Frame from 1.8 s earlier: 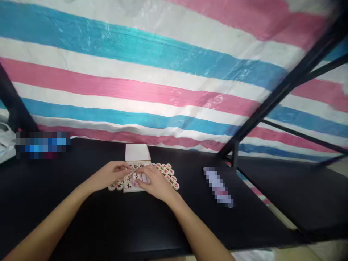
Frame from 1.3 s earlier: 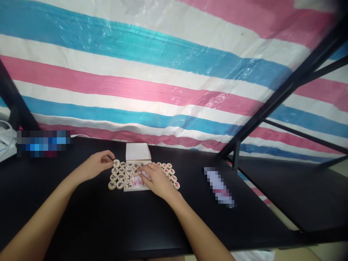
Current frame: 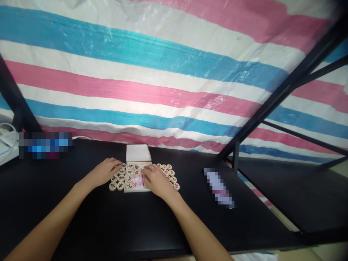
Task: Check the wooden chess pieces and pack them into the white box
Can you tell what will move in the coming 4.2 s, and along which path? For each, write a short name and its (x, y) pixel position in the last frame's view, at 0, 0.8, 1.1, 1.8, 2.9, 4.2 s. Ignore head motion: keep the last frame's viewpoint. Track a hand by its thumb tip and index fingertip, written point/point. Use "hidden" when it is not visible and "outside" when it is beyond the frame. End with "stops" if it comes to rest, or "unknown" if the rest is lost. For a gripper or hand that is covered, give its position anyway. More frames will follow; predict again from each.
wooden chess piece with black character: hidden (121, 175) (105, 176) (108, 172) stops
wooden chess piece with black character: hidden hidden hidden (140, 178) (111, 173) hidden
wooden chess piece with black character: (129, 186) (129, 186) (129, 186) (129, 186) (129, 186) (138, 177)
left hand: (121, 167)/(123, 166) (126, 175)/(123, 175) (109, 175)/(102, 175) (111, 164)/(105, 171) (115, 175)/(111, 175) (123, 175)/(120, 180)
right hand: (145, 175)/(141, 174) (136, 182)/(133, 177) (139, 179)/(135, 177) (141, 182)/(139, 181) (135, 186)/(133, 186) (139, 183)/(134, 172)

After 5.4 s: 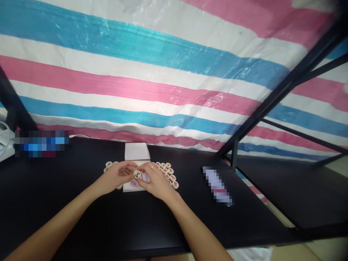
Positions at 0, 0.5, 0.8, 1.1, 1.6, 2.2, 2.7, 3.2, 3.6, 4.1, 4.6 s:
wooden chess piece with black character: (138, 175) (138, 173) (130, 174) (98, 183) (103, 186) hidden hidden hidden hidden (104, 185) (104, 185)
wooden chess piece with black character: hidden hidden hidden hidden (138, 178) (138, 176) (140, 171) (140, 173) (137, 169) (102, 161) (103, 166)
left hand: (137, 176)/(139, 168) (136, 174)/(138, 170) (130, 177)/(130, 175) (99, 186)/(95, 183) (107, 182)/(100, 184) (137, 175)/(140, 175) (140, 176)/(135, 176) (137, 175)/(141, 172) (138, 174)/(139, 165) (101, 164)/(104, 160) (104, 165)/(107, 158)
right hand: (138, 178)/(137, 171) (138, 180)/(137, 172) (133, 181)/(133, 173) (133, 181)/(134, 184) (140, 180)/(137, 180) (136, 183)/(134, 171) (144, 178)/(140, 170) (145, 174)/(141, 175) (140, 174)/(138, 167) (128, 183)/(126, 177) (131, 180)/(129, 172)

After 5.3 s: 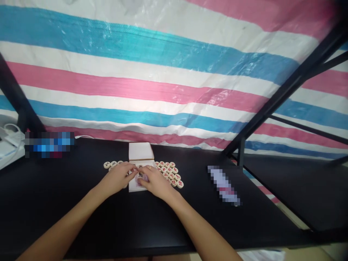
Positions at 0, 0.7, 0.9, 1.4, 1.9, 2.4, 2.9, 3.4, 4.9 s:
wooden chess piece with black character: (137, 172) (139, 172) (140, 171) (114, 161) (105, 167) stops
wooden chess piece with black character: hidden hidden hidden hidden hidden (142, 173) (139, 173) (137, 173) (103, 177)
left hand: (137, 171)/(139, 172) (135, 172)/(139, 171) (136, 173)/(140, 170) (115, 161)/(114, 162) (105, 166)/(102, 169) (108, 165)/(104, 168) (139, 177)/(139, 175) (135, 175)/(137, 172) (133, 177)/(133, 182)
right hand: (139, 180)/(135, 171) (144, 175)/(141, 172) (144, 174)/(142, 171) (141, 176)/(136, 171) (142, 175)/(140, 173) (143, 177)/(139, 173) (140, 178)/(135, 169) (142, 178)/(139, 177) (135, 167)/(135, 165)

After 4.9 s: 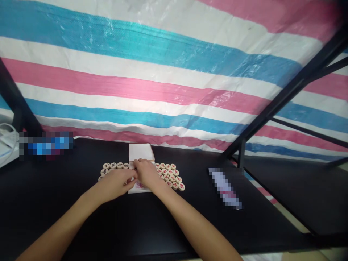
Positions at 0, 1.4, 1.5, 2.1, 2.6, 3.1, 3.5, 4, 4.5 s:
wooden chess piece with black character: (134, 166) (142, 210) (142, 210) (93, 190) (100, 188) stops
folded paper chessboard with red lines: (140, 184) (140, 184) (140, 184) (140, 184) (140, 184) (143, 176) (161, 156) (172, 157) (166, 155)
left hand: (133, 179)/(134, 184) (137, 217)/(143, 202) (137, 217)/(144, 204) (94, 199)/(92, 190) (98, 195)/(98, 191) (98, 193)/(94, 186) stops
right hand: (135, 169)/(135, 167) (143, 218)/(140, 207) (143, 217)/(139, 208) (148, 207)/(143, 199) (144, 181)/(145, 171) (142, 178)/(145, 174) (162, 154)/(161, 157) (177, 156)/(180, 151) (174, 157)/(168, 160)

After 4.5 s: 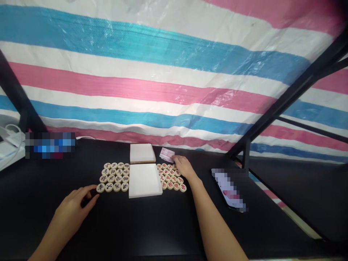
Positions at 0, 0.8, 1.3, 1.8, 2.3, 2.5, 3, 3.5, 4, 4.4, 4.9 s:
wooden chess piece with red character: (183, 188) (183, 188) (183, 188) (183, 188) (183, 188) (182, 187) (186, 187) (147, 191) (146, 177) (146, 204) (145, 210)
left hand: (97, 195)/(96, 188) (97, 196)/(96, 188) (97, 195)/(97, 188) (96, 195)/(95, 186) (97, 194)/(95, 185) (97, 194)/(97, 187) (96, 193)/(94, 185) (135, 200)/(137, 199) (146, 182)/(144, 184) (148, 206)/(147, 213) (142, 211)/(144, 203)
right hand: (175, 158)/(170, 161) (154, 165)/(149, 162) (153, 163)/(150, 164) (182, 171)/(177, 168) (186, 194)/(182, 187) (186, 193)/(181, 187) (186, 191)/(184, 189) (149, 195)/(146, 193) (147, 185)/(146, 177) (149, 202)/(149, 202) (146, 215)/(145, 213)

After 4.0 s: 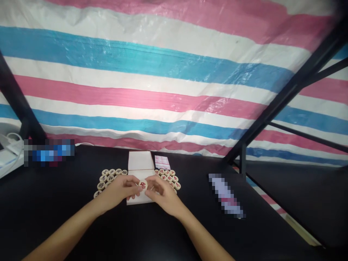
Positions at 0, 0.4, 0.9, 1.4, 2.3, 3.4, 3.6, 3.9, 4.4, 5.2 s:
wooden chess piece with red character: (143, 185) (144, 212) (142, 218) (141, 218) (142, 219) (133, 178) stops
left hand: (144, 189)/(142, 192) (145, 214)/(145, 222) (140, 219)/(143, 211) (140, 221)/(141, 212) (141, 220)/(146, 221) (131, 214)/(135, 200) (130, 214)/(136, 200) (131, 214)/(136, 200) (130, 214)/(135, 201) (133, 220)/(141, 210)
right hand: (145, 193)/(144, 184) (146, 210)/(147, 210) (144, 223)/(143, 221) (145, 223)/(142, 213) (144, 223)/(142, 218) (135, 180)/(134, 179) (136, 179)/(135, 178) (135, 179)/(134, 176) (161, 175)/(157, 177) (162, 174)/(156, 174)

